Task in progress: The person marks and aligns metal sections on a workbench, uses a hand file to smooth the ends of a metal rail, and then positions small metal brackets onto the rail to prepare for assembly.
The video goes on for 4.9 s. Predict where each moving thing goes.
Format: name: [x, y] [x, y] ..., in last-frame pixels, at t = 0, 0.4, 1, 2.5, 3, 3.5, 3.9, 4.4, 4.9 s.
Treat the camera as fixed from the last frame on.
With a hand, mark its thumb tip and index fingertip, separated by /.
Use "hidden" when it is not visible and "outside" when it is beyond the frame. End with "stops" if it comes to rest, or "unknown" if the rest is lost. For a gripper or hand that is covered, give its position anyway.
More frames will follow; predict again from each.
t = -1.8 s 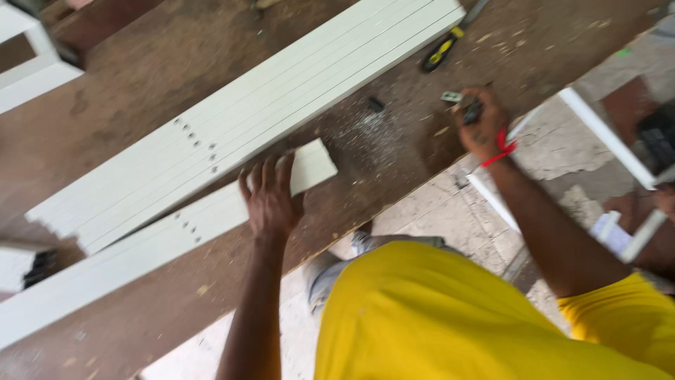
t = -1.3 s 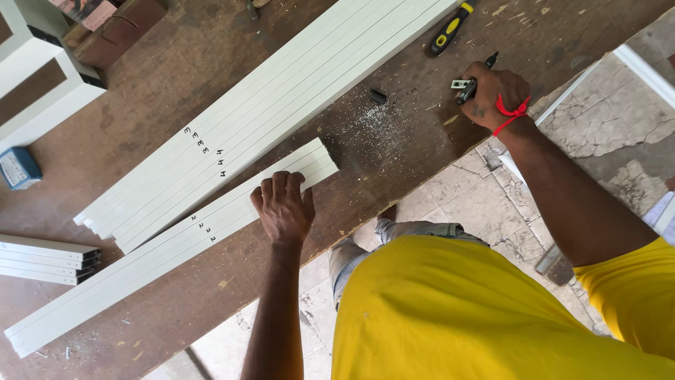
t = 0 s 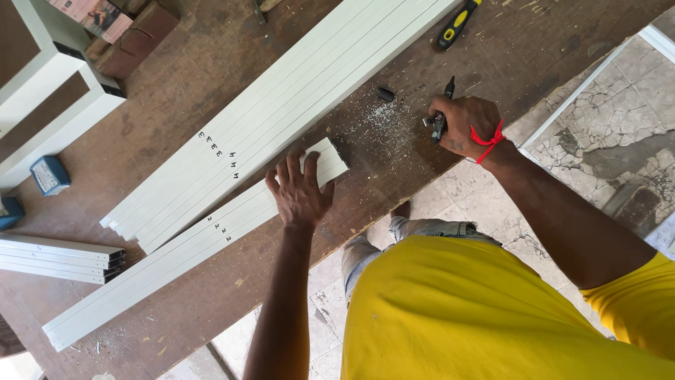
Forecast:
black marker pen: [443, 110] [441, 108] [373, 164] [445, 193] [423, 188] [444, 195] [440, 192] [422, 179] [466, 188]
hand file with black and yellow handle: [468, 8] [468, 8] [468, 8] [404, 186] [386, 181] [403, 188] [399, 187] [387, 174] [426, 178]
white metal rail marked 2: [216, 225] [224, 237] [225, 237] [232, 236] [231, 235] [231, 237] [231, 237] [228, 235] [228, 241]
white metal rail marked 2: [223, 231] [230, 243] stops
white metal rail marked 2: [228, 239] [235, 251] stops
left hand: [331, 185]/[311, 153] [335, 193]/[321, 172] [346, 202]/[325, 172] [355, 197]/[334, 178] [352, 201]/[335, 177] [347, 203]/[335, 179] [349, 200]/[333, 178] [349, 202]/[334, 178] [351, 206]/[332, 177]
right hand: [439, 130]/[435, 112] [439, 130]/[434, 108] [361, 177]/[356, 162] [431, 203]/[416, 181] [415, 194]/[397, 176] [436, 201]/[413, 181] [443, 214]/[412, 183] [417, 188]/[399, 171] [454, 192]/[437, 174]

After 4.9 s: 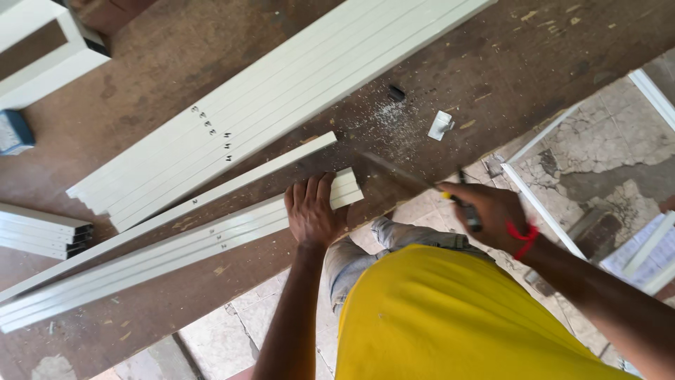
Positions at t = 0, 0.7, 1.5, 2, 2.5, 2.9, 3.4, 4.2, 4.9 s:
black marker pen: [467, 202] [461, 158] [455, 109] [387, 159] [380, 168] [408, 157] [392, 167] [381, 175] [391, 162]
hand file with black and yellow handle: [430, 188] [570, 36] outside stops
small metal bracket: [441, 126] [441, 126] [441, 135] [374, 180] [363, 182] [364, 181] [367, 181] [363, 183] [370, 178]
white metal rail marked 2: [212, 232] [214, 232] [210, 217] stops
white metal rail marked 2: [218, 239] [219, 237] [217, 220] stops
white metal rail marked 2: [224, 247] [224, 247] [237, 237] [234, 238] [234, 239] stops
left hand: [346, 207]/[330, 176] [350, 199]/[330, 168] [358, 183]/[352, 180] [369, 185]/[363, 172] [366, 192]/[359, 171] [365, 184]/[362, 179] [366, 187]/[364, 178] [368, 187]/[361, 180] [367, 185]/[363, 173]
right hand: [454, 204]/[440, 184] [539, 72]/[570, 43] [440, 135]/[442, 110] [372, 176]/[368, 152] [368, 190]/[360, 160] [391, 159]/[380, 142] [375, 174]/[379, 170] [375, 185]/[369, 175] [375, 166]/[373, 157]

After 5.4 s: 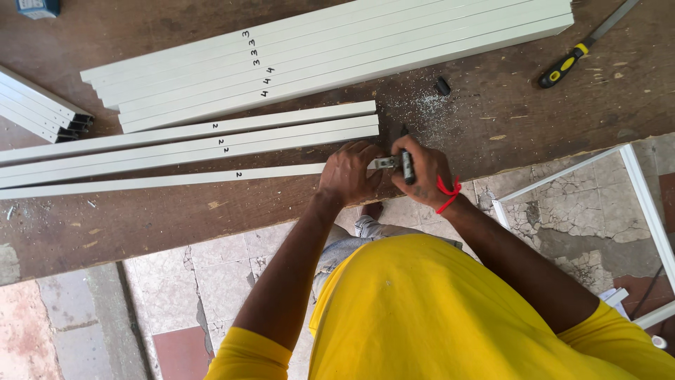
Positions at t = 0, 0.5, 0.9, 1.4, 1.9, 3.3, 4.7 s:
black marker pen: [406, 158] [436, 152] [438, 154] [429, 147] [433, 148] [413, 151] [410, 142]
small metal bracket: [384, 163] [414, 158] [413, 159] [393, 153] [393, 154] [384, 155] [383, 146]
white metal rail marked 2: [220, 141] [220, 141] [220, 141] [220, 141] [220, 141] [220, 141] [240, 154]
white metal rail marked 2: [226, 150] [225, 148] [238, 161] [247, 160] [247, 161] [249, 162] [246, 176]
left hand: [378, 170]/[381, 154] [339, 139]/[339, 127] [364, 160]/[362, 146] [388, 162]/[389, 149] [384, 161]/[388, 151] [386, 164]/[386, 149] [386, 150]/[387, 144]
right hand: [396, 169]/[397, 153] [422, 164]/[427, 146] [420, 162]/[428, 149] [414, 151]/[413, 137] [411, 145]/[413, 145] [402, 148]/[403, 139] [400, 150]/[400, 134]

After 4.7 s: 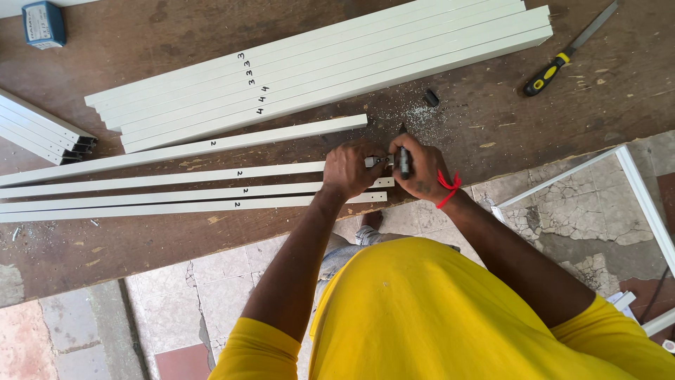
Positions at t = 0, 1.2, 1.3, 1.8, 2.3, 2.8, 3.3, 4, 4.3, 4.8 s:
black marker pen: [404, 155] [402, 156] [405, 153] [418, 143] [441, 155] [420, 153] [442, 150] [418, 146] [426, 155] [441, 156]
small metal bracket: [379, 160] [376, 162] [377, 162] [383, 160] [419, 153] [399, 157] [402, 156] [390, 157] [396, 157] [422, 152]
white metal rail marked 2: [212, 144] [212, 144] [212, 144] [212, 144] [217, 145] [252, 165] [255, 164] [254, 164] [255, 164] [237, 160]
left hand: [381, 164]/[382, 158] [382, 167]/[379, 159] [381, 167]/[379, 158] [379, 167]/[380, 157] [353, 136]/[347, 111] [402, 163]/[399, 150] [397, 162]/[399, 152] [396, 162]/[394, 152] [396, 161]/[400, 150] [373, 170]/[368, 131]
right hand: [394, 164]/[394, 148] [396, 162]/[392, 151] [394, 162]/[392, 151] [397, 142]/[400, 135] [425, 159]/[430, 145] [413, 162]/[411, 143] [420, 150]/[422, 149] [404, 155]/[409, 147] [416, 150]/[416, 139] [427, 159]/[433, 144]

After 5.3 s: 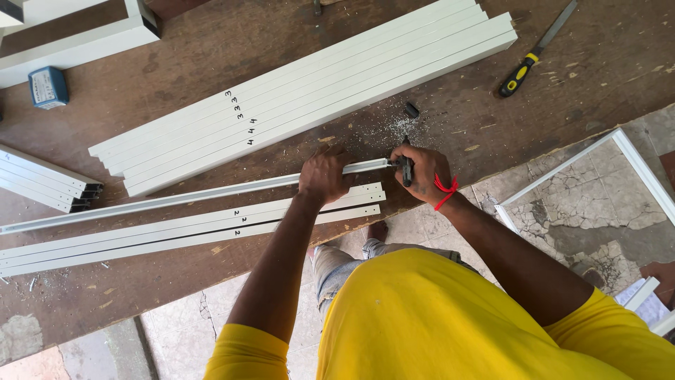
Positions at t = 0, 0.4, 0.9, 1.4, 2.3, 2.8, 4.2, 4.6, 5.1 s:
black marker pen: [406, 163] [400, 167] [424, 154] [401, 153] [394, 149] [421, 157] [416, 164] [403, 167] [400, 171]
small metal bracket: [392, 163] [386, 163] [379, 164] [377, 163] [377, 161] [404, 155] [397, 167] [388, 168] [372, 168]
white metal rail marked 2: [236, 211] [236, 211] [236, 211] [236, 211] [236, 211] [236, 211] [239, 200] stops
left hand: [355, 175]/[355, 161] [360, 176]/[357, 159] [391, 175]/[383, 155] [388, 177]/[380, 156] [389, 175]/[378, 155] [355, 163]/[359, 149] [354, 182]/[351, 168] [352, 182]/[351, 169] [385, 184]/[374, 152]
right hand: [401, 169]/[395, 157] [395, 170]/[390, 159] [402, 154]/[399, 148] [386, 161]/[392, 155] [385, 161]/[384, 151] [410, 159]/[413, 146] [408, 172]/[408, 158] [397, 176]/[393, 162] [393, 177]/[386, 162]

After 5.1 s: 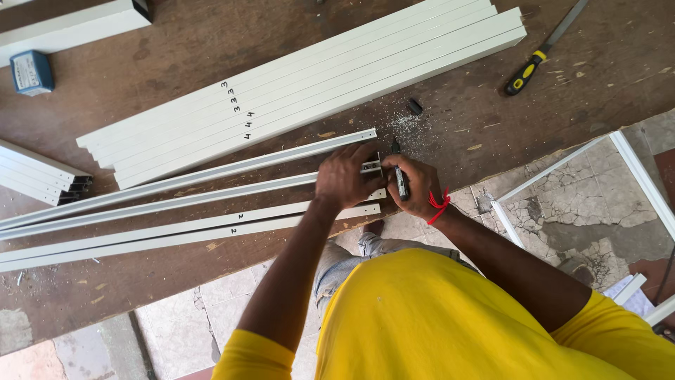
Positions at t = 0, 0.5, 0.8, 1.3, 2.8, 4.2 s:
black marker pen: [400, 171] [416, 158] [401, 160] [387, 164] [446, 169] [410, 175]
small metal bracket: [371, 166] [373, 169] [374, 169] [370, 169] [426, 168] [392, 173]
white metal rail marked 2: [233, 191] [233, 197] [232, 196] [232, 197] [232, 177] [232, 177]
left hand: [384, 182]/[373, 149] [388, 183]/[377, 155] [385, 180]/[379, 159] [370, 177]/[374, 158] [350, 174]/[337, 181] [351, 188]/[344, 175]
right hand: [392, 176]/[386, 161] [392, 161]/[395, 158] [382, 163]/[386, 160] [379, 172]/[375, 160] [432, 176]/[436, 162] [404, 187]/[402, 171]

